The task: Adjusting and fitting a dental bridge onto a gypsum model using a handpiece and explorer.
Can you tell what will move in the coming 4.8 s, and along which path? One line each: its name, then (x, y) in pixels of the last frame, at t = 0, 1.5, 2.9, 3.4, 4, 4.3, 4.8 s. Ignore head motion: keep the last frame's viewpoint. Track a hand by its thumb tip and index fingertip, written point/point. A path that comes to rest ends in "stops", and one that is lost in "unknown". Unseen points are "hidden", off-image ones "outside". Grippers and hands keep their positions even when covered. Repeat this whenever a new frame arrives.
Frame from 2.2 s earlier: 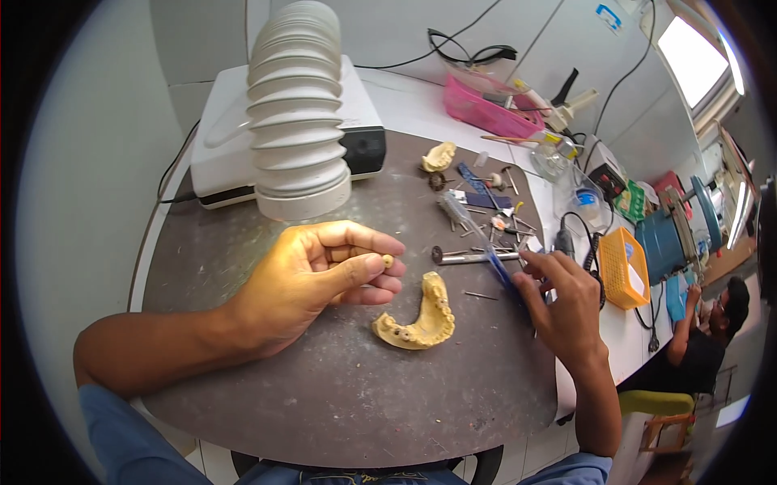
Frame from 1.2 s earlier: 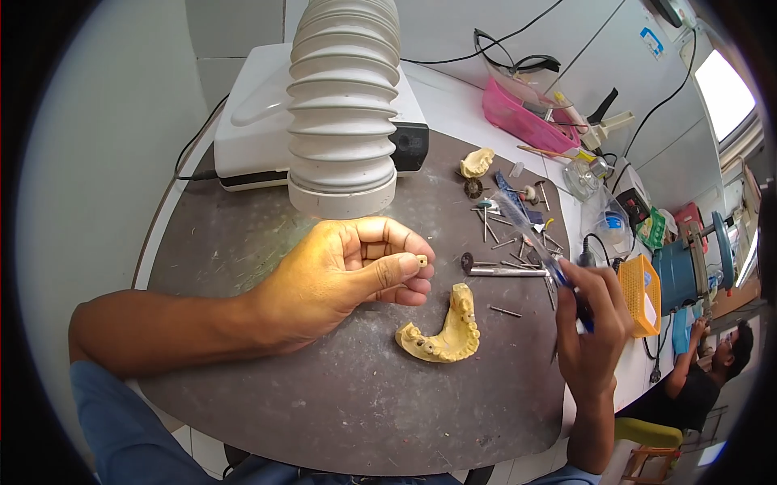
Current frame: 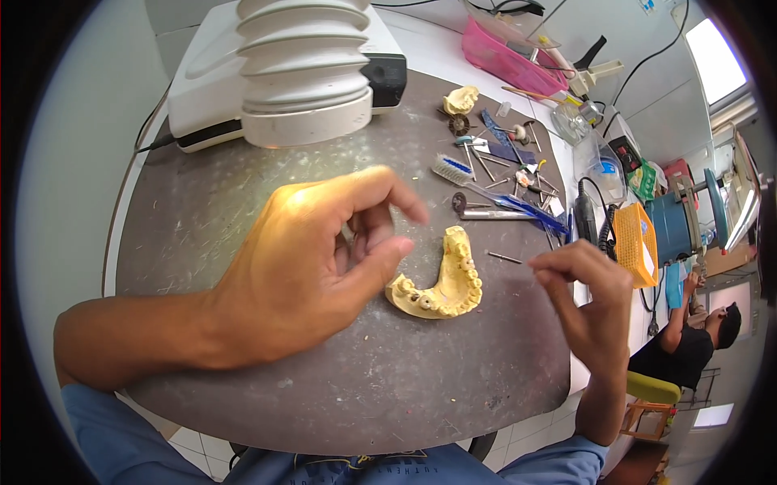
blue and clear toothbrush: (500, 200) (543, 334) (532, 227) (519, 217) stops
yellow horseshoe-shaped gypsum dental model: (449, 289) (465, 293) (478, 298) (477, 286) (466, 268) (462, 259) (463, 259)
left hand: (402, 235)/(407, 235) (454, 350)/(492, 250) (469, 364)/(520, 245) (465, 326)/(474, 256) (435, 340)/(472, 282) (436, 337)/(484, 270) (437, 335)/(485, 270)
right hand: (543, 272)/(540, 260) (551, 363)/(551, 323) (565, 254)/(563, 225) (531, 270)/(536, 260) (475, 329)/(470, 305) (470, 333)/(463, 306) (464, 336)/(467, 304)

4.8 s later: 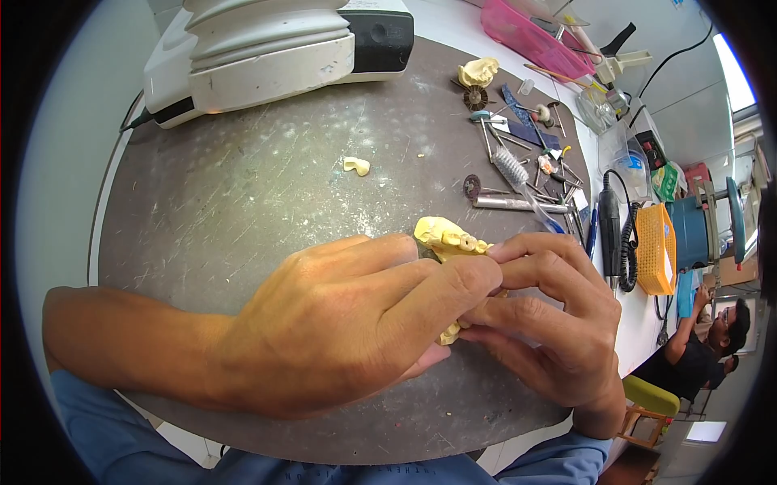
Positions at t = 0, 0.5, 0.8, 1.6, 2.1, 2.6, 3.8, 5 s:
yellow horseshoe-shaped gypsum dental model: (469, 253) (467, 254) (466, 253) (490, 294) (489, 300) (491, 299) (493, 298) (467, 304)
black and silver rotary handpiece: (608, 230) (608, 230) (608, 230) (608, 230) (608, 230) (608, 230) (608, 230) (606, 250)
left hand: (434, 339)/(495, 271) (432, 340)/(491, 272) (431, 339)/(496, 266) (417, 326)/(485, 257) (420, 338)/(448, 305) (423, 338)/(451, 308) (429, 345)/(457, 308) (417, 294)/(435, 263)
right hand: (465, 342)/(470, 307) (470, 342)/(468, 315) (470, 343)/(472, 304) (459, 328)/(500, 215) (446, 342)/(497, 228) (445, 342)/(498, 225) (447, 348)/(501, 228) (596, 273)/(624, 287)

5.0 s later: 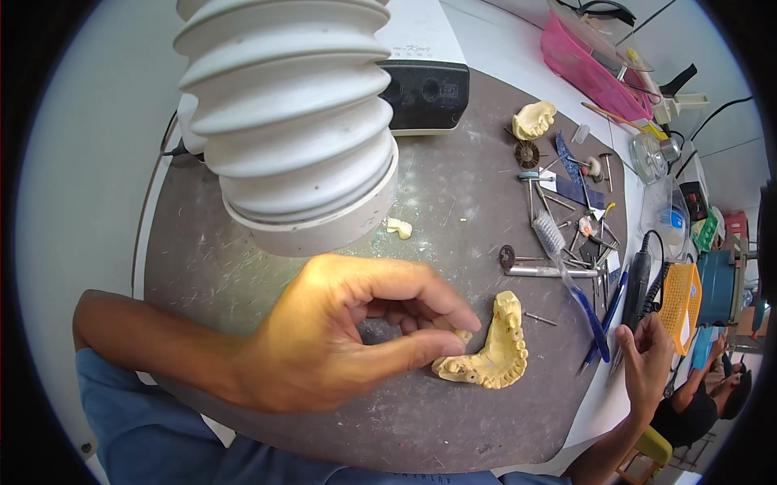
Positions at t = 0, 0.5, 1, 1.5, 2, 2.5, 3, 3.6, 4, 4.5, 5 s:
small tooth-colored dental crown: (463, 335) (444, 332) (390, 283) (400, 284) (387, 283) (388, 286) stops
black and silver rotary handpiece: (634, 303) (713, 322) (628, 391) (574, 367) (555, 380) (541, 379) (541, 376) (561, 376) (546, 388) (546, 377) (536, 389)
left hand: (443, 352)/(465, 327) (425, 344)/(444, 317) (387, 296)/(403, 268) (378, 292)/(381, 208) (378, 291)/(396, 252) (380, 294)/(406, 262) (382, 304)/(400, 261) (374, 294)/(402, 258) (376, 296)/(402, 260) (383, 302)/(400, 274) (385, 298)/(402, 273)
right hand: (619, 326)/(641, 344) (712, 330)/(699, 332) (539, 365)/(563, 305) (441, 339)/(472, 281) (424, 351)/(450, 295) (412, 345)/(435, 300) (411, 345)/(439, 305) (421, 350)/(448, 300) (426, 356)/(446, 305) (421, 352)/(440, 317) (412, 345)/(435, 313)

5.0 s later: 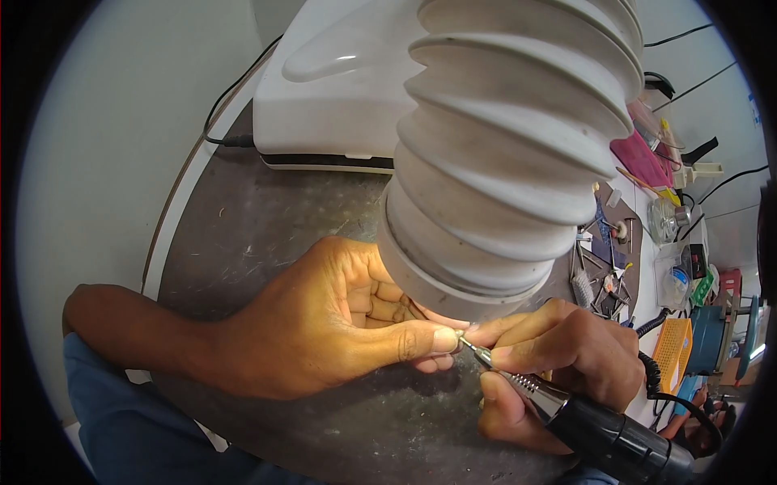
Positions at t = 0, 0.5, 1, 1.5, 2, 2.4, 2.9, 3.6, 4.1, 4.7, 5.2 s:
black and silver rotary handpiece: (573, 418) (572, 421) (595, 384) (587, 413) (574, 420) (575, 416) (569, 422) (573, 420) (580, 405) (593, 410) (573, 419)
left hand: (461, 343)/(468, 318) (461, 344)/(466, 323) (454, 341)/(460, 321) (456, 343)/(464, 325) (453, 352)/(463, 337) (454, 351)/(462, 338) (448, 348)/(460, 335) (454, 346)/(460, 337) (459, 348)/(467, 338) (456, 343)/(465, 325) (454, 351)/(460, 338)
right hand: (476, 384)/(509, 359) (469, 386)/(505, 358) (493, 382)/(519, 346) (487, 396)/(517, 355) (472, 389)/(508, 362) (475, 387)/(503, 361) (474, 387)/(502, 363) (476, 385)/(501, 361) (482, 387)/(505, 359) (497, 400)/(524, 357) (472, 390)/(503, 365)

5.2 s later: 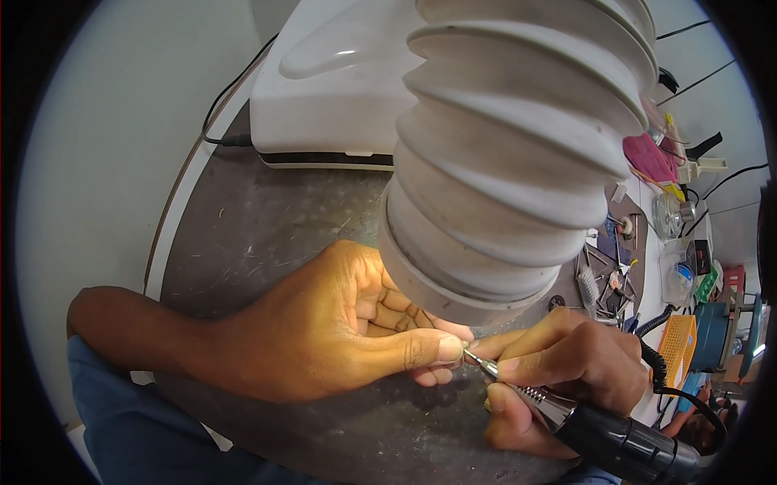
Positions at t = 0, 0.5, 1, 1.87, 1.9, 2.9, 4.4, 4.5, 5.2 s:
black and silver rotary handpiece: (580, 426) (587, 412) (611, 425) (601, 424) (614, 427) (618, 398) (574, 423) (569, 422) (596, 439)
left hand: (460, 354)/(467, 339) (452, 354)/(463, 339) (457, 346)/(466, 337) (461, 355)/(466, 342) (462, 352)/(468, 337) (455, 360)/(468, 316) (449, 345)/(464, 310) (450, 345)/(465, 316) (455, 335)/(464, 309)
right hand: (478, 393)/(510, 369) (487, 391)/(511, 366) (513, 413)/(543, 368) (500, 403)/(530, 368) (515, 408)/(545, 369) (540, 382)/(561, 338) (482, 391)/(506, 364) (475, 389)/(499, 363) (489, 410)/(534, 369)

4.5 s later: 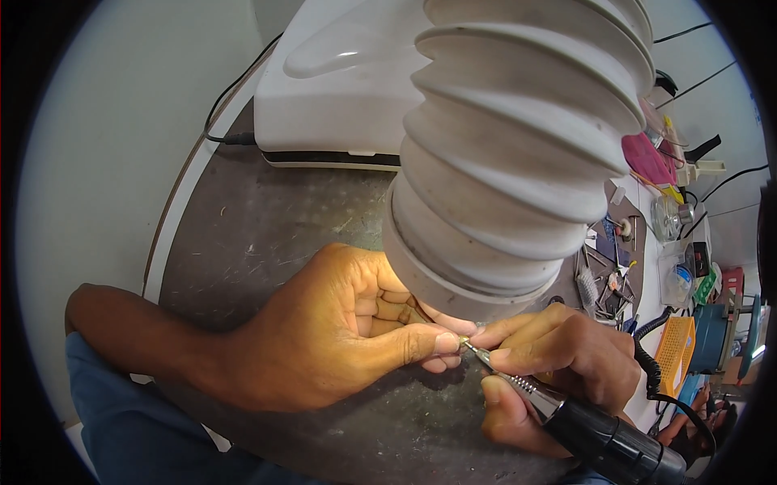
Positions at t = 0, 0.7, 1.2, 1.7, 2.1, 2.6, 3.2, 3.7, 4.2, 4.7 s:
black and silver rotary handpiece: (568, 420) (595, 435) (575, 430) (571, 421) (564, 427) (588, 436) (563, 431) (556, 427) (561, 431) (564, 427)
left hand: (451, 345)/(465, 317) (455, 336)/(464, 310) (461, 339)/(476, 318) (460, 332)/(472, 318) (464, 336)/(474, 324) (461, 335)/(469, 327) (458, 339)/(467, 327) (462, 340)/(471, 328) (460, 344)/(466, 334) (462, 339)/(466, 325)
right hand: (475, 389)/(499, 363) (490, 408)/(534, 367) (479, 391)/(510, 364) (479, 388)/(509, 364) (473, 385)/(497, 360) (487, 398)/(521, 366) (470, 393)/(500, 368) (472, 387)/(498, 363) (478, 387)/(500, 368) (479, 385)/(504, 366)

